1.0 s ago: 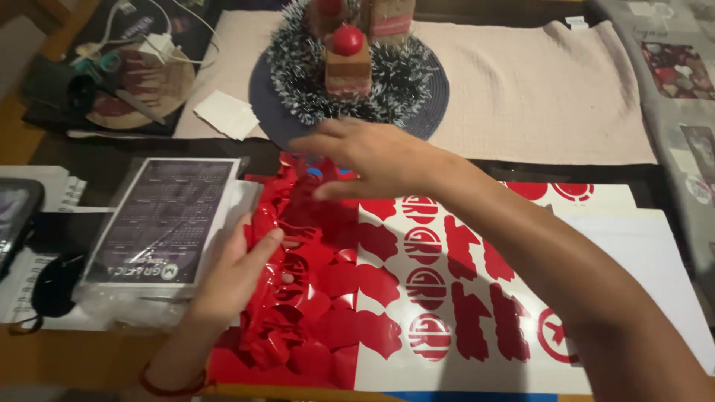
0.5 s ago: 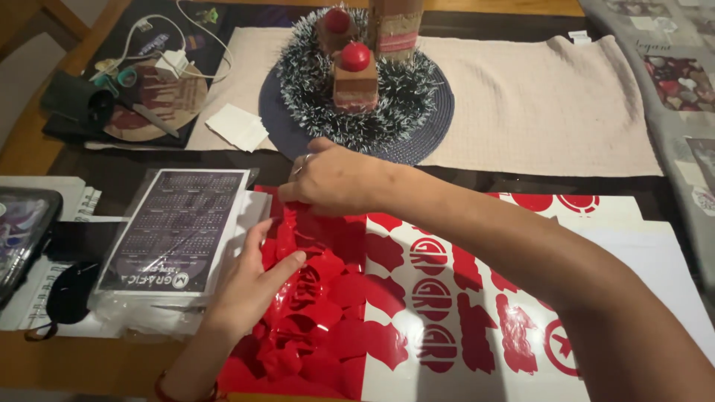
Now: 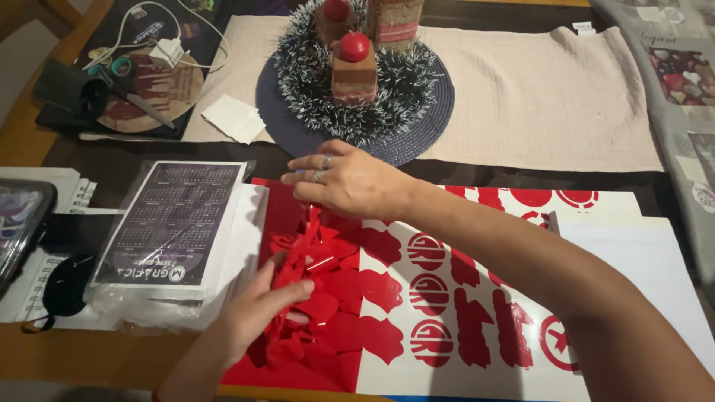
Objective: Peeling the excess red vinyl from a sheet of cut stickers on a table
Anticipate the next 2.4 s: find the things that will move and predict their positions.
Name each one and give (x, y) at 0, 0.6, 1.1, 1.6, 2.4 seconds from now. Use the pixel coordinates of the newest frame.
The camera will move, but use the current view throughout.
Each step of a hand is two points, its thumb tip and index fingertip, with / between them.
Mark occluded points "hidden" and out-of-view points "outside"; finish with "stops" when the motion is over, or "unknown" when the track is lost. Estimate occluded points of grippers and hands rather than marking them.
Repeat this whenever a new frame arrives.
crumpled excess red vinyl: (299, 285) (320, 274) (326, 266) (325, 273) (330, 296)
left hand: (312, 282)/(311, 254) (310, 290)/(301, 260) (310, 286)/(298, 259) (315, 289)/(312, 265) (331, 262)/(313, 228)
right hand: (307, 197)/(302, 194) (340, 231)/(324, 211) (337, 225)/(320, 216) (328, 205)/(319, 205) (336, 197)/(332, 196)

